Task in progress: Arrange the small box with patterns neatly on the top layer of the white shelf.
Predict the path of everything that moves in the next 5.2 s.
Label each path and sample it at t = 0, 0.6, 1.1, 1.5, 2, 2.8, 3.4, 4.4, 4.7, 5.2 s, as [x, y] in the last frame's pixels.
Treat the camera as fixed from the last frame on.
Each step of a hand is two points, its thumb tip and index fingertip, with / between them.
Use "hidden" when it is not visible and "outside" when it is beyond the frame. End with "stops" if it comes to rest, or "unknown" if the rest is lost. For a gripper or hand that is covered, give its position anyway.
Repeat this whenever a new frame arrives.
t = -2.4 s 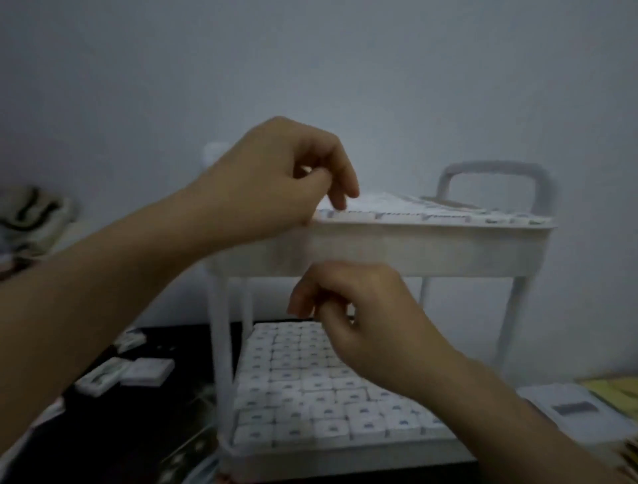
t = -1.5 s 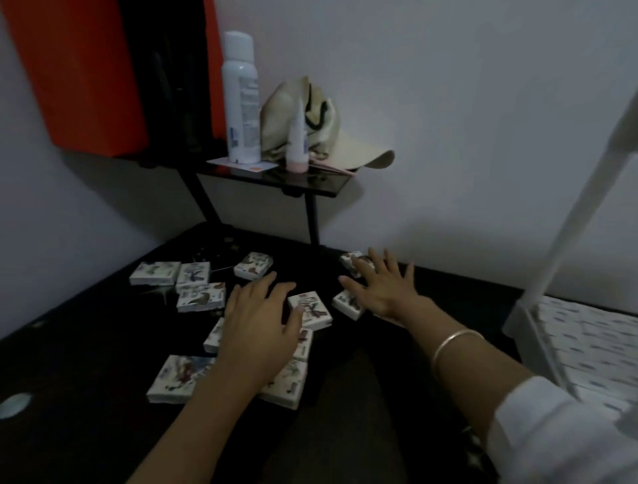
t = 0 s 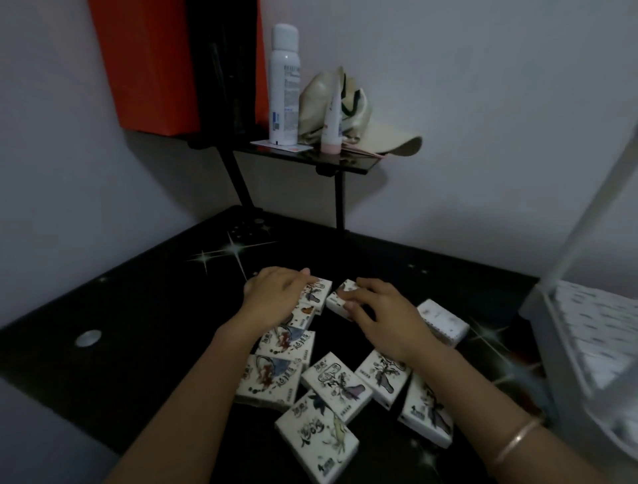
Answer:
small white box with blue cartoon print: [269, 379] [269, 379] [281, 387] [310, 350] outside outside outside outside hidden hidden
small white box with dark cartoon print: [337, 386] [351, 400] [370, 373] [415, 395] outside hidden outside hidden hidden hidden
small white box with brown cartoon print: [344, 297] [392, 329] stops
small white box with brown print and lettering: [300, 316] [309, 340] stops
small white box with dark cartoon print: [315, 293] [343, 312] stops
left hand: [306, 268]/[320, 279] [303, 347]/[310, 331] [294, 439]/[281, 359] [330, 422]/[320, 337] unknown
right hand: [348, 301]/[340, 288] [352, 385]/[349, 346] [363, 393]/[361, 333] [419, 400]/[417, 364] unknown

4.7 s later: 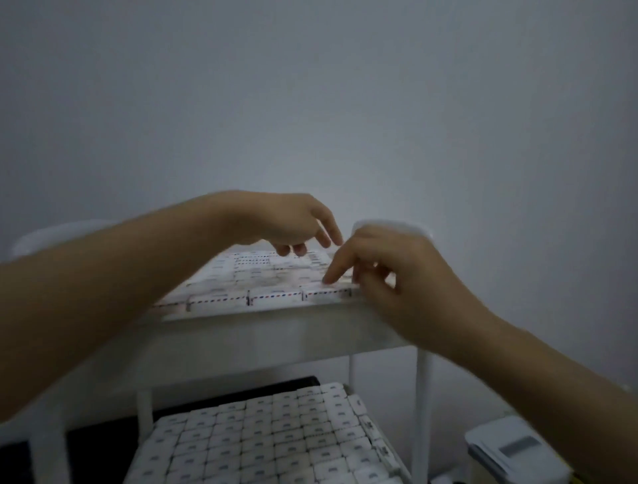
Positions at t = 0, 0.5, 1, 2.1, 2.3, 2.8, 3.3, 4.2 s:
small white box with flower print: hidden hidden hidden outside outside [291, 218] [314, 210] [339, 251]
small white box with dark figure print: outside outside outside outside outside [310, 328] [355, 237] hidden
left hand: [301, 229]/[336, 244] outside outside outside outside [291, 199]/[301, 187] [324, 200]/[323, 185] [341, 247]/[349, 233]
right hand: [362, 264]/[327, 277] outside outside outside outside [319, 311]/[316, 284] [355, 227]/[343, 214] [350, 259]/[338, 258]

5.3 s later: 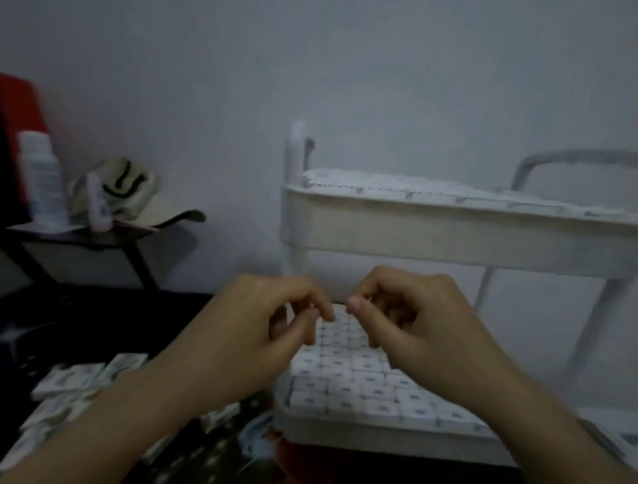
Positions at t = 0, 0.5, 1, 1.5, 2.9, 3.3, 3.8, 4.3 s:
small white box with grey cartoon print: hidden [153, 429] [163, 424] [145, 430] [507, 115] [481, 151] [490, 154] [499, 177]
small white box with brown cartoon print: hidden [202, 405] [204, 399] [193, 409] [567, 125] [533, 147] [519, 173] hidden
left hand: [323, 310]/[335, 324] [115, 450]/[127, 429] [178, 414]/[169, 387] [150, 437]/[160, 406] [547, 111]/[508, 122] [508, 123]/[481, 133] [501, 136]/[493, 133] [517, 161]/[513, 152]
right hand: [344, 298]/[355, 317] [214, 400]/[186, 373] [196, 401]/[212, 357] [179, 423]/[176, 381] [541, 141]/[556, 128] [519, 144]/[522, 128] [502, 169]/[510, 155] [511, 182]/[502, 184]

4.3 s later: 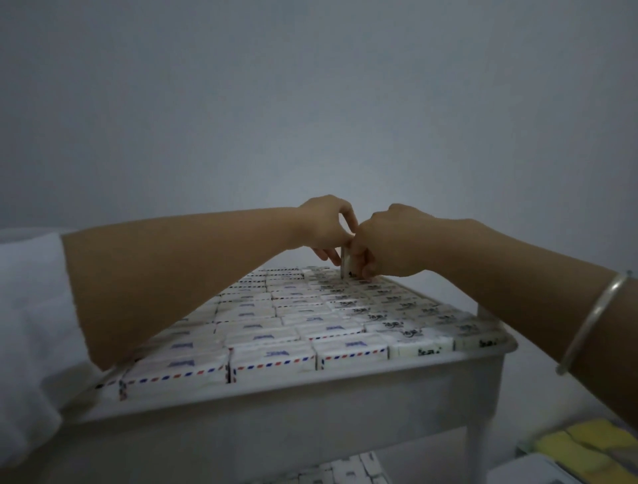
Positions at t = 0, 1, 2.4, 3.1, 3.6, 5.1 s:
small white box with brown cartoon print: outside outside outside outside outside [357, 260]
left hand: [360, 243]/[356, 232] outside unknown

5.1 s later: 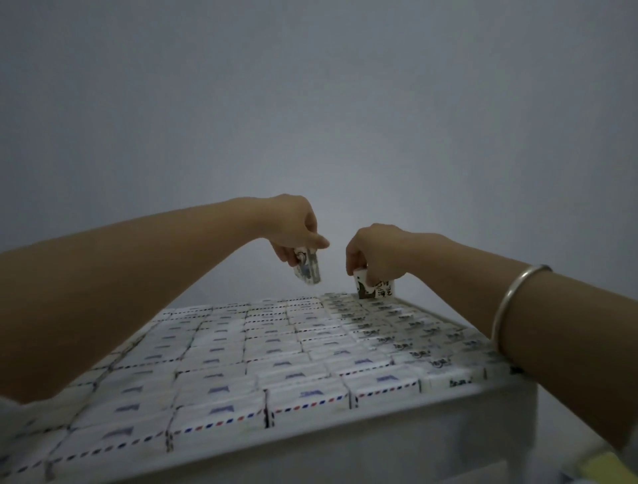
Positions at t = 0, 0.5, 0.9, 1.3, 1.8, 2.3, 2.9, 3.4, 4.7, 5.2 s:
small white box with blue cartoon print: [307, 264] [341, 254] [357, 275] hidden hidden hidden hidden hidden hidden hidden
small white box with brown print and lettering: hidden hidden hidden hidden hidden hidden hidden hidden outside [382, 217]
small white box with dark cartoon print: outside outside outside outside outside outside outside outside outside [465, 252]
left hand: [328, 243]/[310, 249] [340, 246]/[343, 223] [355, 256]/[358, 242] [356, 293]/[363, 286] [272, 238]/[286, 256] unknown
right hand: [368, 281]/[348, 273] [364, 288]/[350, 290] [366, 278]/[355, 279] [372, 260]/[361, 259] [345, 232]/[319, 253] unknown

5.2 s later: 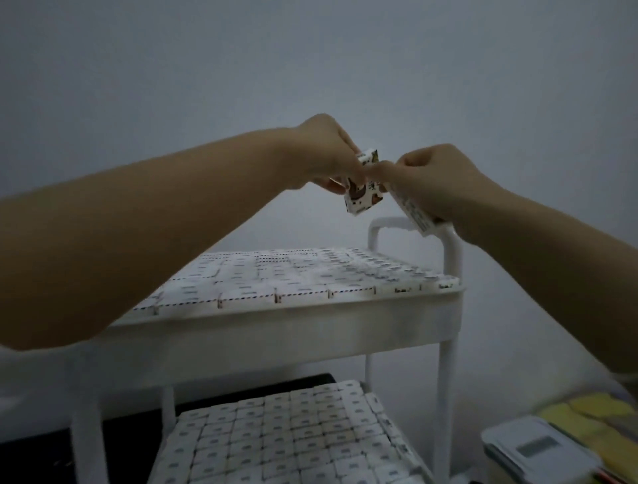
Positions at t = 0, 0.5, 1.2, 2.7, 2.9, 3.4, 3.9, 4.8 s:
small white box with brown print and lettering: [363, 183] [357, 201] [351, 217] [348, 242] hidden hidden hidden hidden
small white box with dark cartoon print: [416, 208] [367, 209] [381, 215] hidden [385, 220] [380, 218] [380, 241] [379, 244]
left hand: [366, 182]/[362, 167] [355, 184]/[356, 189] [331, 245]/[344, 237] [329, 234]/[342, 240] [336, 232]/[349, 237] [371, 249]/[371, 247] [377, 252]/[372, 247] [375, 254]/[371, 246]
right hand: [365, 163]/[380, 190] [337, 191]/[360, 176] [345, 202]/[347, 200] [349, 242]/[354, 244] [339, 206]/[354, 215] [371, 192]/[357, 183] [380, 208]/[366, 208] [381, 230]/[368, 231]

